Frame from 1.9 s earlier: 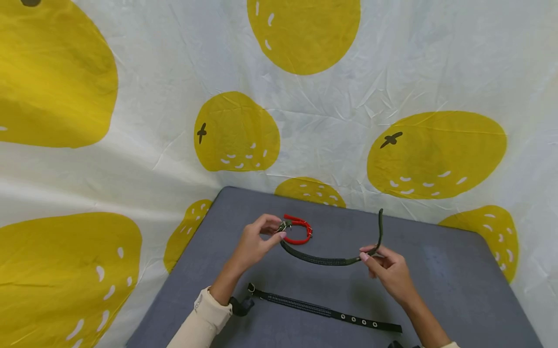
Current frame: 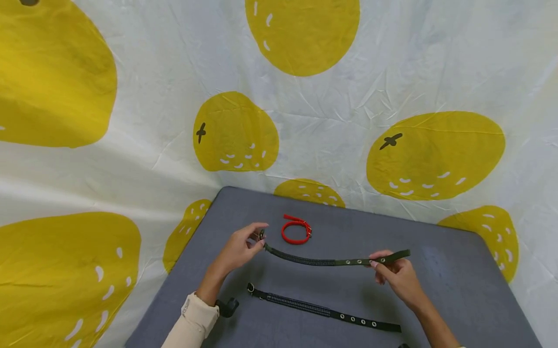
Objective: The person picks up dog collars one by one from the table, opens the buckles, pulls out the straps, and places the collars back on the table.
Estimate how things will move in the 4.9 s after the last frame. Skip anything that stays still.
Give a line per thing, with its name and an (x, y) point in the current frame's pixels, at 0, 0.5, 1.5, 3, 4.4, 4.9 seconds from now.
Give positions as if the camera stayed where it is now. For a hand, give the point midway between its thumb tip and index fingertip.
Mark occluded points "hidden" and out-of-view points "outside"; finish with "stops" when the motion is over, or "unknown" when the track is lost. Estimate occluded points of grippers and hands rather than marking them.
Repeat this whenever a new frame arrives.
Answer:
olive green dog collar: (326, 263) (325, 266) (323, 276) (320, 280) stops
left hand: (273, 236) (270, 246) (268, 263) (264, 269) (265, 268) (265, 262)
right hand: (377, 262) (376, 269) (381, 287) (383, 300) (384, 293) (385, 293)

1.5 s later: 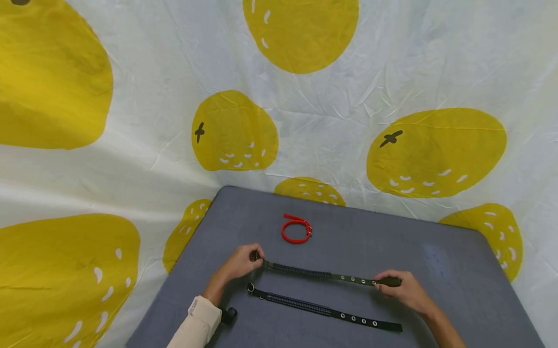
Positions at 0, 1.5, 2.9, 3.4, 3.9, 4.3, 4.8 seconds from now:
left hand: (268, 262) (265, 268) (265, 268) (266, 261) (281, 244) (293, 244) (294, 251)
right hand: (382, 285) (384, 299) (385, 292) (386, 291) (383, 287) (379, 288) (375, 288)

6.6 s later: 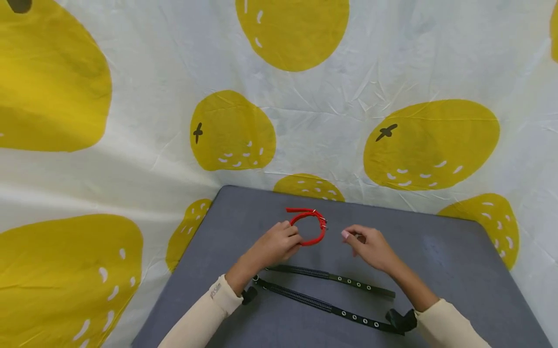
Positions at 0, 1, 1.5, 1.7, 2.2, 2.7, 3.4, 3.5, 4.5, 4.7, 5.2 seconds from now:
red dog collar: (308, 227) (319, 240) (317, 247) (314, 251) (310, 254) (307, 253) stops
left hand: (308, 247) (317, 262) (307, 233) (308, 231) (318, 248) (317, 251) (315, 250) (314, 249) (315, 247) (317, 249) (318, 252)
right hand: (347, 238) (336, 234) (332, 245) (330, 251) (326, 255) (323, 255) (322, 254) (323, 253) (325, 250) (322, 251) (321, 254)

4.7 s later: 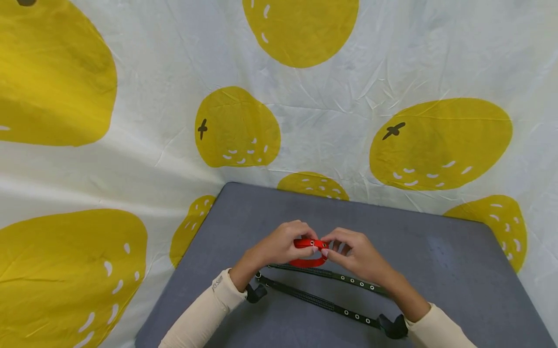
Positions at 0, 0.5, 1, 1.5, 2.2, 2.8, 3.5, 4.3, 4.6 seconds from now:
red dog collar: (309, 252) (309, 253) (311, 251) (313, 248) (314, 245) stops
right hand: (327, 250) (326, 253) (330, 251) (334, 247) (339, 242) (341, 238) (343, 234) stops

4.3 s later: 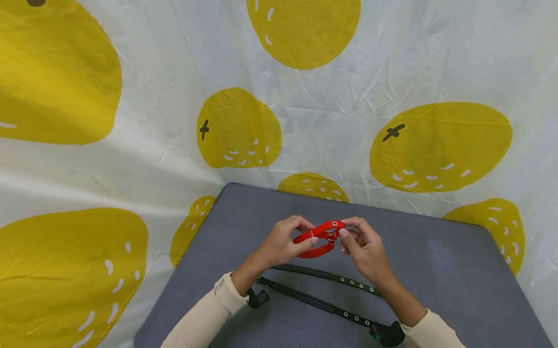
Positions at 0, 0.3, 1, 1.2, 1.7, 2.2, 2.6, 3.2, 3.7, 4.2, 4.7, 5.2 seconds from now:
right hand: (346, 230) (347, 231) (346, 230) (346, 229) (345, 233) (342, 239) (342, 236) (346, 235) (345, 241) (341, 241) (338, 244) (337, 246)

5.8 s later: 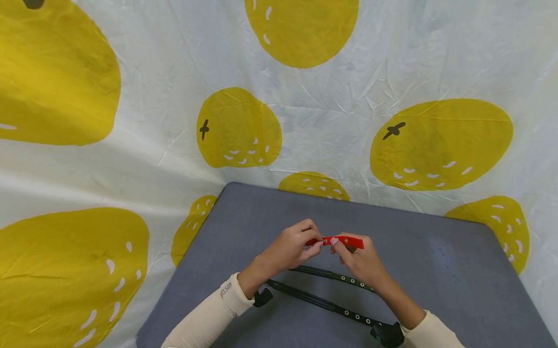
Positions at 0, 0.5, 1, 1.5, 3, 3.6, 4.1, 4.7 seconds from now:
red dog collar: (326, 242) (326, 240) (325, 239) (321, 242) (318, 245) (313, 239) stops
left hand: (328, 246) (325, 244) (323, 243) (317, 242) (324, 247) (325, 244) stops
right hand: (336, 245) (336, 244) (336, 241) (332, 242) (333, 238) (327, 246) (327, 252) (330, 254)

